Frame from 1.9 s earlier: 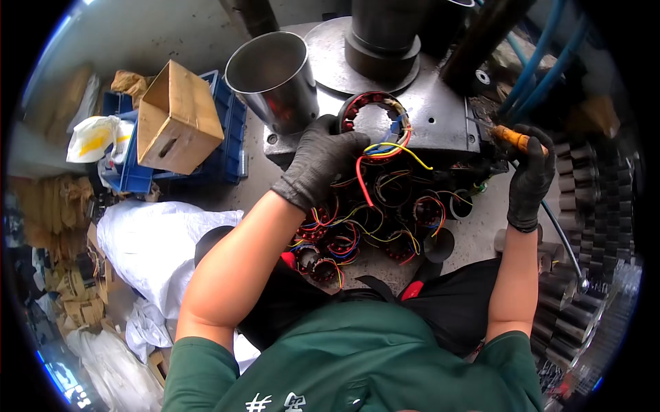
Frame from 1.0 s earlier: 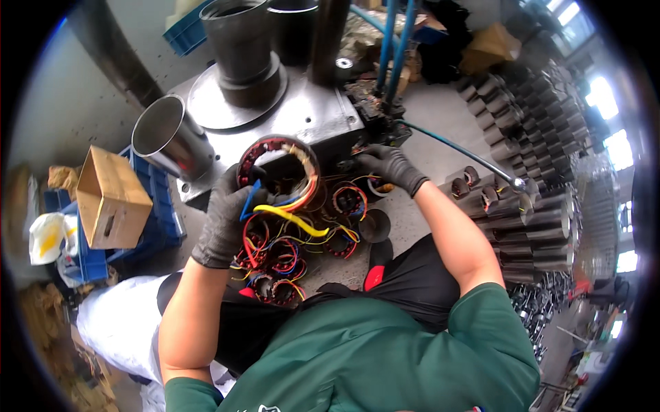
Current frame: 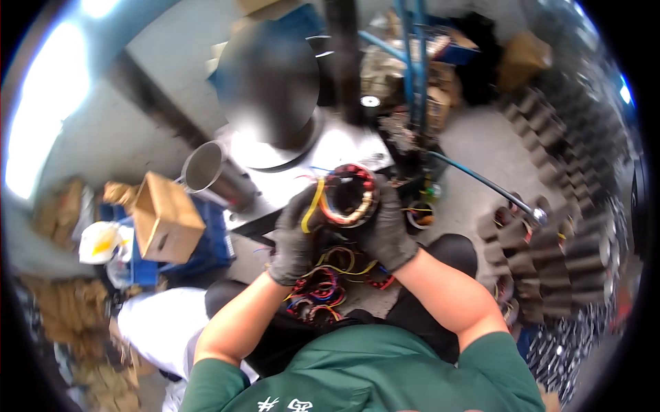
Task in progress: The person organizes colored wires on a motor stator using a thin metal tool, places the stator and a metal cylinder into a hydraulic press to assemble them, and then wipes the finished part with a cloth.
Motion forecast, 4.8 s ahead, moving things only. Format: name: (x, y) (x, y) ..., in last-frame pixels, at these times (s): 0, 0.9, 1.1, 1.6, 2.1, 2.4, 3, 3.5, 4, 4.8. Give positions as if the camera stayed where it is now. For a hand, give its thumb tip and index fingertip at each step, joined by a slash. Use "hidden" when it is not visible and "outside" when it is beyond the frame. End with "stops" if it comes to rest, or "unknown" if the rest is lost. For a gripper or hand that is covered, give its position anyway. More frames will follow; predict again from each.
motor stator with colored wires: (348, 196) (341, 221) (338, 222) (323, 229) (319, 215) (308, 215) (309, 204) (327, 216) (277, 223) (273, 237)
left hand: (322, 208)/(317, 186) (329, 220)/(333, 203) (331, 225)/(331, 205) (298, 211)/(295, 193) (311, 209)/(310, 190) (313, 205)/(312, 188) (297, 193)/(310, 192) (315, 213)/(316, 199) (272, 237)/(267, 210) (263, 248)/(254, 213)
right hand: (379, 172)/(343, 171) (369, 190)/(330, 195) (364, 192)/(328, 199) (345, 215)/(315, 207) (346, 216)/(329, 192) (331, 233)/(334, 197) (322, 234)/(338, 194) (342, 222)/(339, 202) (339, 173)/(346, 152) (386, 145)/(375, 136)

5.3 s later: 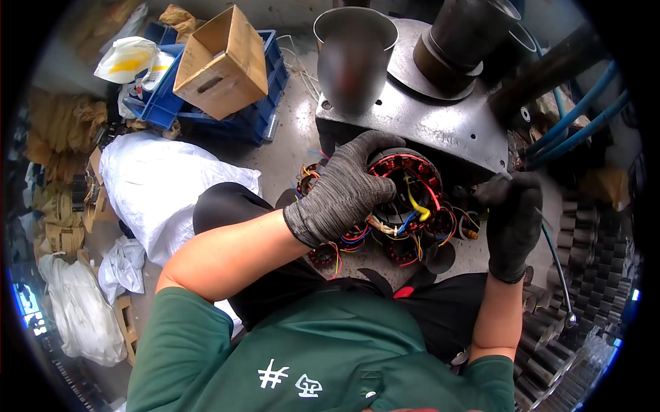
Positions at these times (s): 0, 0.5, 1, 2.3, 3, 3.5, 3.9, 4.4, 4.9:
motor stator with colored wires: (401, 192) (402, 207) (401, 208) (392, 193) (396, 196) (395, 194) (402, 189) (398, 169) (421, 161)
thin metal tool: (522, 194) (471, 204) (469, 210) (472, 212) (465, 211) (458, 203) (482, 178) (456, 203) (473, 204)
left hand: (386, 192)/(400, 148) (385, 206)/(405, 161) (384, 208)/(406, 163) (382, 190)/(395, 154) (388, 189)/(399, 157) (387, 188)/(398, 157) (384, 191)/(402, 144) (385, 173)/(386, 122) (425, 198)/(390, 112)
right hand: (533, 197)/(512, 173) (488, 215)/(460, 201) (485, 213)/(463, 200) (469, 218)/(462, 202) (462, 217)/(454, 206) (463, 210)/(449, 197) (489, 192)/(483, 170) (439, 195)/(428, 169) (451, 190)/(445, 165)

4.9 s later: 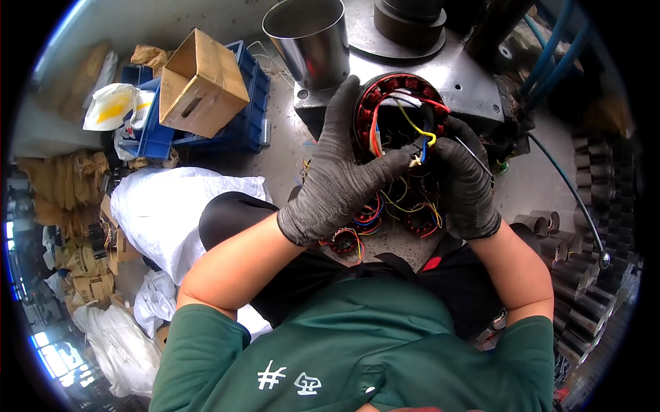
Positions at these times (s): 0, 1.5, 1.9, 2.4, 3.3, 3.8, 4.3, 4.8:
motor stator with colored wires: (400, 122) (385, 121) (390, 120) (386, 118) (386, 144) (391, 149) (394, 158) (395, 164)
thin metal tool: (469, 152) (481, 139) (481, 165) (510, 169) (495, 134) (495, 156) (466, 175) (460, 161)
left hand: (410, 157)/(354, 81) (365, 135)/(361, 97) (364, 137)/(361, 99) (365, 137)/(361, 98) (368, 141)/(369, 100) (377, 143)/(380, 116) (385, 157)/(389, 115) (381, 164)/(396, 124)
right hand: (440, 143)/(430, 121) (480, 138)/(459, 124) (470, 168)/(458, 150) (486, 132)/(478, 110) (497, 139)/(479, 118) (486, 156)/(468, 142) (444, 169)/(436, 160) (431, 153)/(427, 126)

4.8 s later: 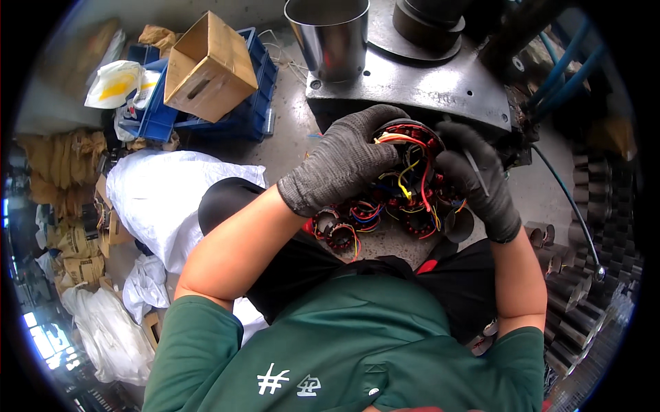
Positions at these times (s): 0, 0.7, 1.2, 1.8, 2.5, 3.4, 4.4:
motor stator with colored wires: (406, 162) (389, 126) (398, 130) (399, 137) (394, 138) stops
thin metal tool: (471, 165) (502, 145) (493, 162) (477, 187) (496, 174) (503, 173) (497, 178)
left hand: (393, 160)/(410, 122) (373, 126)/(371, 95) (385, 132)/(387, 96) (393, 136)/(389, 103) (383, 137)/(391, 102) (391, 139)/(395, 111) (388, 134)/(390, 107)
right hand: (444, 154)/(441, 127) (493, 140)/(476, 123) (477, 157)/(466, 142) (453, 171)/(447, 161) (479, 168)/(469, 158) (486, 173)/(472, 166) (479, 174)/(467, 165)

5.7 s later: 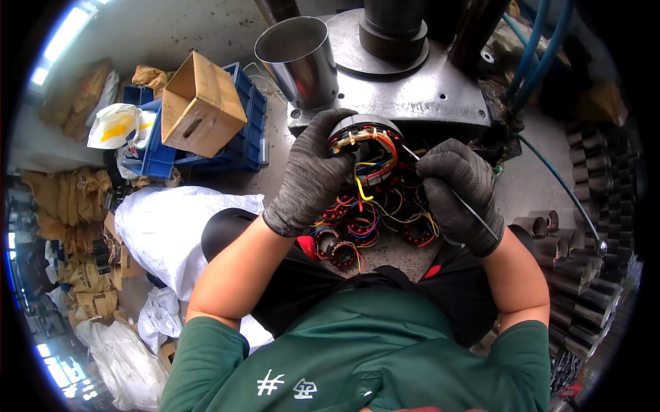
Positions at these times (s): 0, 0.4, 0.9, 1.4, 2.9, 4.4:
motor stator with colored wires: (366, 151) (365, 154) (363, 154) (363, 148) (406, 189) (392, 126)
thin metal tool: (450, 190) (469, 174) (470, 162) (430, 166) hidden (446, 185)
left hand: (359, 153)/(356, 116) (359, 153)/(357, 115) (348, 156)/(355, 121) (354, 148)/(350, 114) (371, 216)/(410, 169) (382, 173)/(370, 142)
right hand: (429, 178)/(424, 169) (453, 174)/(439, 169) (450, 154)/(439, 147) (397, 169)/(389, 140) (438, 154)/(414, 147) (454, 188)/(432, 180)

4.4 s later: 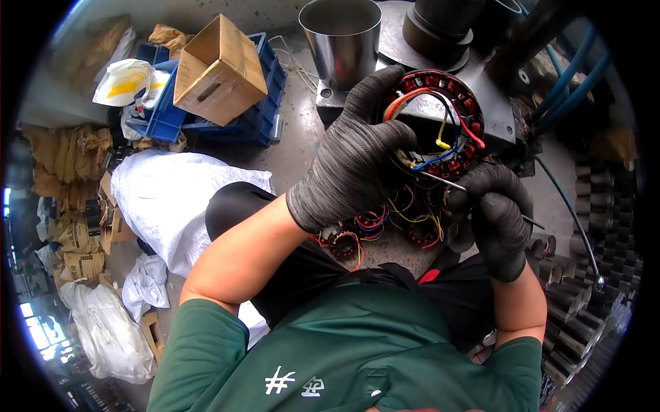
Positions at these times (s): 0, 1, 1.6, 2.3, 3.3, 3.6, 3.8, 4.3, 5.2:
motor stator with colored wires: (435, 126) (430, 119) (427, 121) (426, 120) (429, 133) (430, 140) (426, 133) (426, 140) (416, 131)
thin metal tool: (483, 197) (461, 169) (469, 193) (484, 210) (484, 196) (481, 186) (479, 197) (482, 203) (444, 181)
left hand: (415, 171)/(412, 137) (405, 142)/(417, 120) (415, 167)/(411, 136) (420, 167)/(411, 138) (410, 161)/(416, 135) (409, 161)/(421, 140) (414, 168)/(413, 144) (414, 177)/(414, 151) (416, 168)/(404, 131)
right hand: (492, 201)/(468, 188) (481, 161)/(460, 157) (488, 194)/(462, 184) (477, 208)/(466, 204) (478, 195)/(462, 195) (475, 183)/(460, 182) (472, 194)/(458, 189) (472, 200)/(461, 195) (452, 196)/(448, 186)

